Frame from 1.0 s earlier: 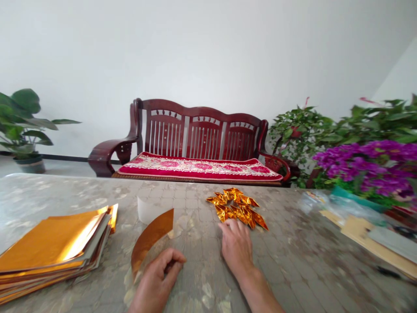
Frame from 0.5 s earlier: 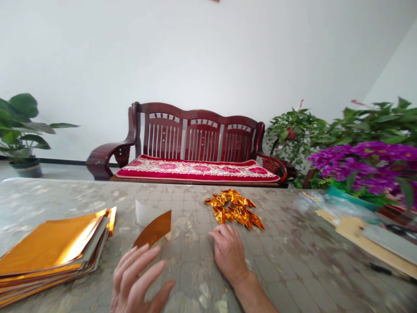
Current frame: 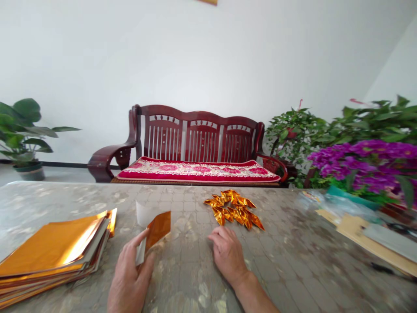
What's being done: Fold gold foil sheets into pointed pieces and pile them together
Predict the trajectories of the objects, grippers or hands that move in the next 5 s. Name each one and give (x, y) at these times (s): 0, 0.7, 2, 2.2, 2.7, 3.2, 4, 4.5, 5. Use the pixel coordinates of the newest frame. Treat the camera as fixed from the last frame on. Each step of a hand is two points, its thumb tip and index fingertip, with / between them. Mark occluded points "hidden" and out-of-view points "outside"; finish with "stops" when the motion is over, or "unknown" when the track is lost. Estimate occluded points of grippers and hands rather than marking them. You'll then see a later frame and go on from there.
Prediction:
gold foil sheet with grey backing: (150, 232) (180, 249) (178, 248) (180, 246) (181, 246) (181, 246) (166, 251) stops
pointed folded gold foil piece: hidden hidden hidden hidden (233, 200) (225, 198) (193, 233) (171, 266) (175, 274)
left hand: (151, 251)/(144, 232) (158, 281)/(183, 258) (168, 285)/(182, 268) (167, 286)/(183, 266) (168, 284)/(183, 266) (172, 278)/(184, 264) (166, 261)/(176, 257) (172, 265)/(178, 255) (177, 270)/(176, 273)
right hand: (217, 240)/(207, 241) (216, 245)/(204, 246) (239, 195)/(233, 195) (239, 197)/(231, 198) (238, 200)/(234, 203) (228, 197)/(226, 198) (197, 234)/(195, 238) (179, 262)/(181, 273) (179, 265)/(181, 273)

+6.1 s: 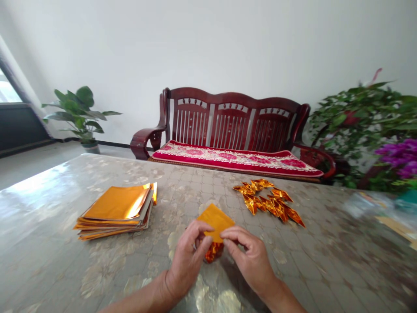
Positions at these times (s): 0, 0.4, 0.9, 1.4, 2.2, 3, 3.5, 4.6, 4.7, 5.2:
pointed folded gold foil piece: (214, 250) (218, 273) (218, 266) (224, 248) (223, 251) (225, 245) (221, 237) (218, 238) stops
left hand: (208, 235)/(211, 234) (198, 225)/(203, 224) (200, 229)/(207, 234) (214, 240)/(220, 242) (216, 242)/(215, 248) (217, 231)/(211, 238) (211, 227)/(207, 235) (213, 230)/(209, 237) stops
right hand: (224, 238)/(220, 239) (228, 243)/(226, 249) (228, 275)/(218, 279) (228, 246)/(229, 258) (228, 247)/(229, 259) (239, 228)/(225, 240) (229, 242)/(227, 239) stops

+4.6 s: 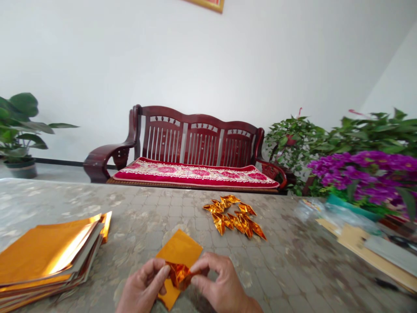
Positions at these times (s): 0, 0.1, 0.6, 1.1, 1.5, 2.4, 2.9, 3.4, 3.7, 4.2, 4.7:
gold foil sheet with grey backing: (177, 261) (177, 261) (177, 261) (177, 261) (177, 261) (177, 261) (175, 265) (180, 266) (181, 265) (183, 267) (184, 273)
pointed folded gold foil piece: (179, 275) (179, 274) (178, 274) (187, 258) (230, 220) (234, 205) hidden hidden hidden hidden hidden
left hand: (173, 265)/(170, 275) (172, 265)/(169, 275) (170, 266)/(168, 274) (169, 265)/(168, 259) (170, 270)/(170, 267) (173, 271)/(175, 273) (159, 261)/(165, 257) (167, 292)/(177, 273) (162, 296)/(177, 272) (161, 288)/(174, 260) (164, 273)/(171, 258)
right hand: (192, 277)/(190, 276) (192, 277)/(191, 275) (193, 280)/(189, 277) (203, 261)/(200, 264) (239, 223)/(237, 222) (241, 209)/(237, 210) (220, 242)/(211, 239) (200, 271)/(192, 265) outside/(189, 265) (197, 273)/(191, 270) (219, 249)/(217, 247)

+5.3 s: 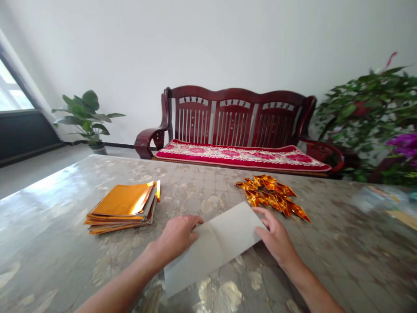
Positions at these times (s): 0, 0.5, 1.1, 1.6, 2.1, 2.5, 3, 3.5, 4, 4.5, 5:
gold foil sheet with grey backing: (215, 245) (220, 248) (220, 249) (220, 249) (217, 249) (217, 248) (233, 251) (234, 252) (234, 253) (237, 251) (236, 247)
left hand: (193, 235)/(202, 226) (209, 247)/(215, 238) (207, 242)/(214, 236) (205, 242)/(212, 236) (203, 240)/(213, 229) (203, 239)/(212, 231) (203, 240)/(211, 229) (203, 240)/(212, 227) (208, 245)/(212, 231) (206, 240)/(210, 226) (208, 239)/(209, 221)
right hand: (257, 229)/(252, 211) (252, 223)/(247, 214) (253, 230)/(243, 226) (254, 237)/(241, 230) (254, 238)/(240, 230) (254, 239)/(238, 231) (255, 242)/(239, 233) (257, 246)/(240, 236) (256, 244)/(241, 235) (254, 243)/(245, 232) (255, 243)/(245, 235)

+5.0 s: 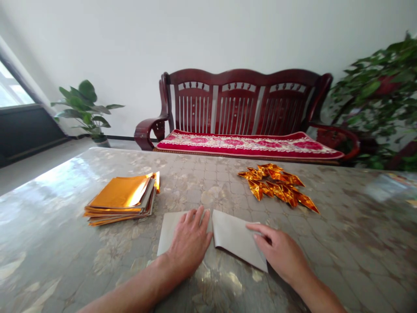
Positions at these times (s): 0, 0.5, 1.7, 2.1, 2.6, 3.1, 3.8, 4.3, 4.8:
gold foil sheet with grey backing: (238, 237) (239, 238) (240, 239) (240, 239) (243, 239) (250, 233) (242, 222) (235, 220) (232, 219)
grey-backed foil half sheet: (181, 235) (182, 235) (183, 232) (183, 232) (183, 232) (184, 230) (183, 221) (172, 206) (175, 206)
right hand: (258, 234)/(247, 226) (261, 236)/(248, 228) (265, 239)/(251, 229) (264, 238)/(253, 228) (268, 237)/(255, 227) (271, 233)/(262, 223) (269, 233)/(256, 222) (256, 236)/(247, 230) (240, 237)/(238, 241)

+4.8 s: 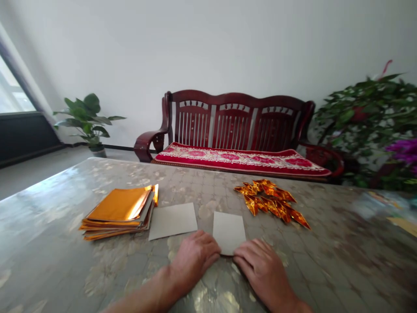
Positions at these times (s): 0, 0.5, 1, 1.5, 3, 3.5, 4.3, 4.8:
left hand: (220, 254)/(222, 256) (211, 244)/(208, 253) (209, 248)/(206, 254) (211, 245)/(205, 252) (213, 245)/(206, 254) (212, 244)/(204, 252) stops
right hand: (237, 253)/(235, 258) (242, 252)/(234, 245) (237, 245)/(236, 254) (242, 249)/(240, 253) (238, 247)/(243, 255) (236, 244)/(243, 253) stops

